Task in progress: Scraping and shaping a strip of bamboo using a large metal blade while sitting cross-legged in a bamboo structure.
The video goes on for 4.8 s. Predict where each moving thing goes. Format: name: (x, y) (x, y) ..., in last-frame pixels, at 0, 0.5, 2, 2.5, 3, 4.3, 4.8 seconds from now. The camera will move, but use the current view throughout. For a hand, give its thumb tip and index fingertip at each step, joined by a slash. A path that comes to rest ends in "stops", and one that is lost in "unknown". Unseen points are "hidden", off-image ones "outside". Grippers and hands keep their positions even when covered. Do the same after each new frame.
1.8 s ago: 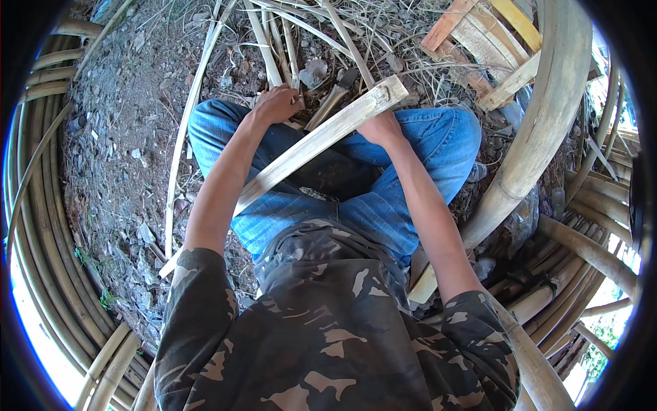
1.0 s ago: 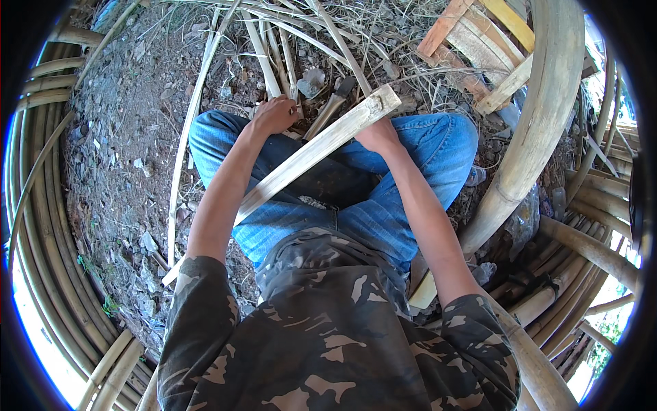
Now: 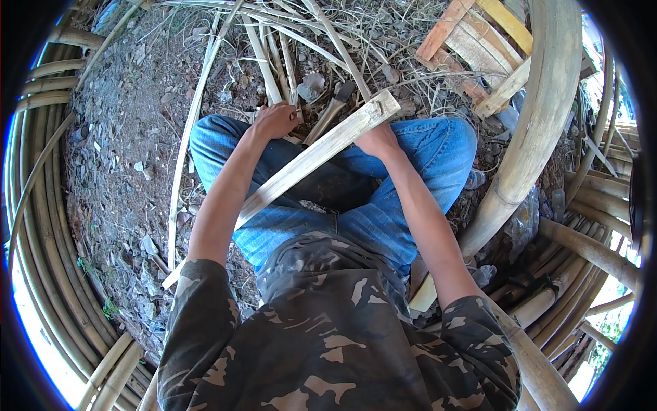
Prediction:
right hand: (348, 129)/(356, 128) (348, 129)/(356, 129) (349, 128)/(356, 128) (348, 128)/(355, 127) (350, 130)/(352, 116) (351, 129)/(354, 125) (352, 128)/(355, 124)

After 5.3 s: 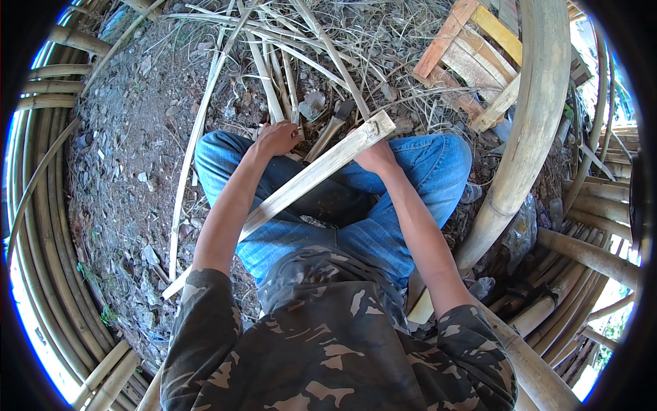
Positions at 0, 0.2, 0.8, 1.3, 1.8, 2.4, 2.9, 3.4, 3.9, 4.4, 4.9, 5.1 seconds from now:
large metal blade with tubular handle: (335, 124) (335, 124) (335, 124) (335, 124) (335, 124) (335, 124) (335, 124) (332, 127) (337, 128) (432, 149) (403, 185) (406, 182)
right hand: (352, 146)/(354, 142) (351, 146)/(354, 143) (348, 144)/(354, 144) (349, 146)/(354, 144) (347, 144)/(355, 145) (352, 145)/(351, 131) (350, 138)/(361, 104) (317, 130)/(339, 114) (330, 120)/(346, 118) (427, 164)/(427, 140) (395, 205)/(395, 189) (397, 201)/(398, 186)

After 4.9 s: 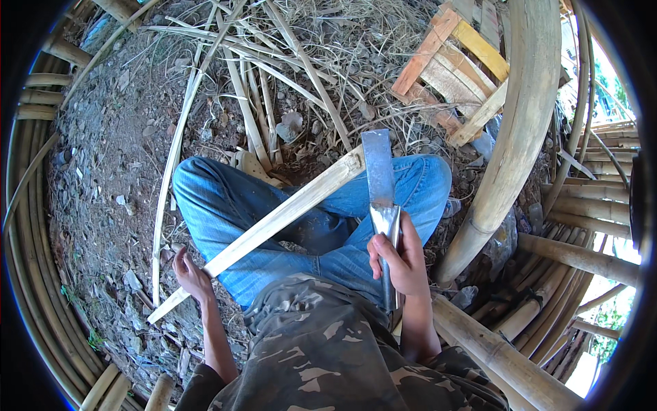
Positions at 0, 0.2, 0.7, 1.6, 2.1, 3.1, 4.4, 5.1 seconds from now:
large metal blade with tubular handle: (385, 213) (388, 210) (395, 202) (403, 205) (400, 205) (392, 209) (386, 204) (362, 178)
left hand: (185, 254)/(185, 250) (178, 252)/(176, 245) (200, 230)/(188, 220) (200, 230)/(188, 221) (198, 229)/(188, 220) (199, 227)/(189, 214) (234, 219)/(244, 225) (232, 217)/(242, 225)
right hand: (378, 234)/(377, 216) (379, 229)/(380, 213) (399, 222)/(399, 190) (396, 221)/(402, 205) (389, 223)/(397, 199) (384, 223)/(391, 202) (380, 212)/(377, 214) (359, 186)/(365, 163)

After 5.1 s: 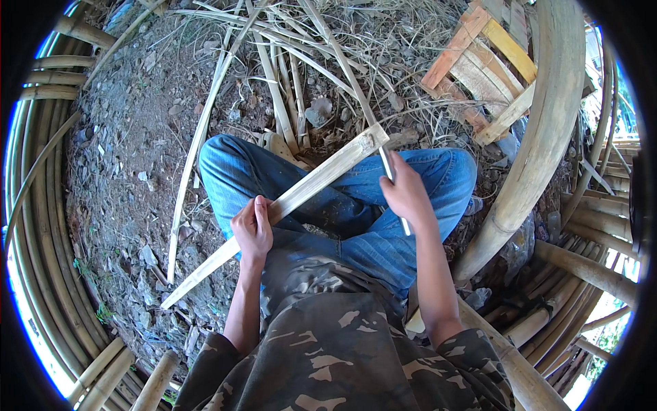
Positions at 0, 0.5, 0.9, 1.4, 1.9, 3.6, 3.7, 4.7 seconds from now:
large metal blade with tubular handle: (389, 166) (344, 143) (363, 160) stops
left hand: (257, 196)/(266, 205) (256, 196)/(266, 205) (271, 215)/(298, 218) (288, 227)/(319, 222) (293, 224)/(320, 216) (295, 219)/(323, 220) (296, 220)/(323, 220) (257, 235)/(286, 241)
right hand: (385, 174)/(392, 151) (352, 157)/(349, 144) (359, 217)/(363, 201) (295, 274)/(291, 221) (294, 268)/(293, 221) (350, 265)/(321, 198) (351, 264)/(321, 198) (391, 226)/(377, 206)

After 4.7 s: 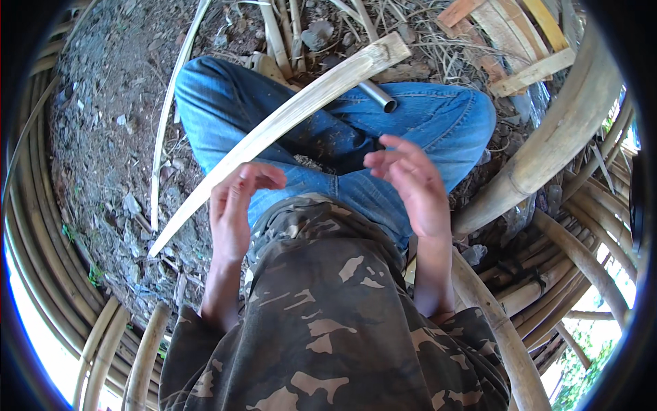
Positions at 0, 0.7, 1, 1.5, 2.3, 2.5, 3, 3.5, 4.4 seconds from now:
left hand: (237, 168)/(273, 174) (252, 200)/(274, 197) (281, 201)/(292, 195) (261, 199)/(295, 197) (301, 147)/(324, 140) (254, 92)/(294, 92) (209, 39)/(225, 41) (219, 41)/(223, 34) (335, 119)/(374, 106)
right hand: (401, 164)/(385, 139) (364, 142)/(320, 150) (371, 146)/(328, 147) (328, 204)/(324, 161) (435, 120)/(407, 95) (482, 121)/(476, 100) (448, 103)/(462, 90) (499, 179)/(488, 158) (505, 225)/(512, 212)

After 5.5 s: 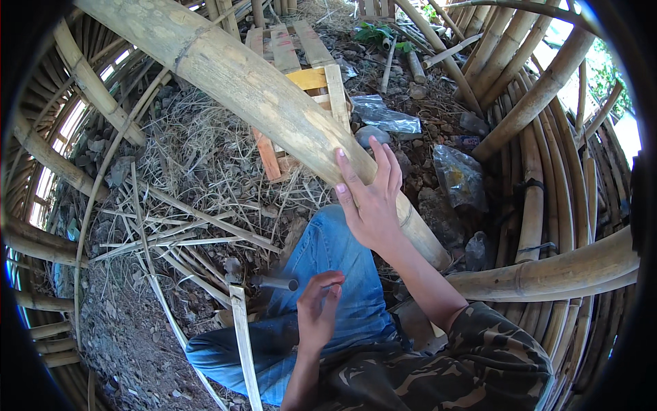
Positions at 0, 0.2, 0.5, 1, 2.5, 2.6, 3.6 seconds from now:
left hand: (336, 286)/(340, 277) (336, 286)/(342, 277) (337, 287)/(341, 276) (313, 272)/(325, 263) (303, 281)/(312, 264) (303, 281)/(312, 265) (304, 281)/(316, 268)
right hand: (340, 187)/(336, 156) (346, 181)/(338, 154) (358, 172)/(347, 152) (398, 175)/(366, 171) (304, 312)/(292, 282) (304, 312)/(291, 283) (336, 281)/(311, 259)

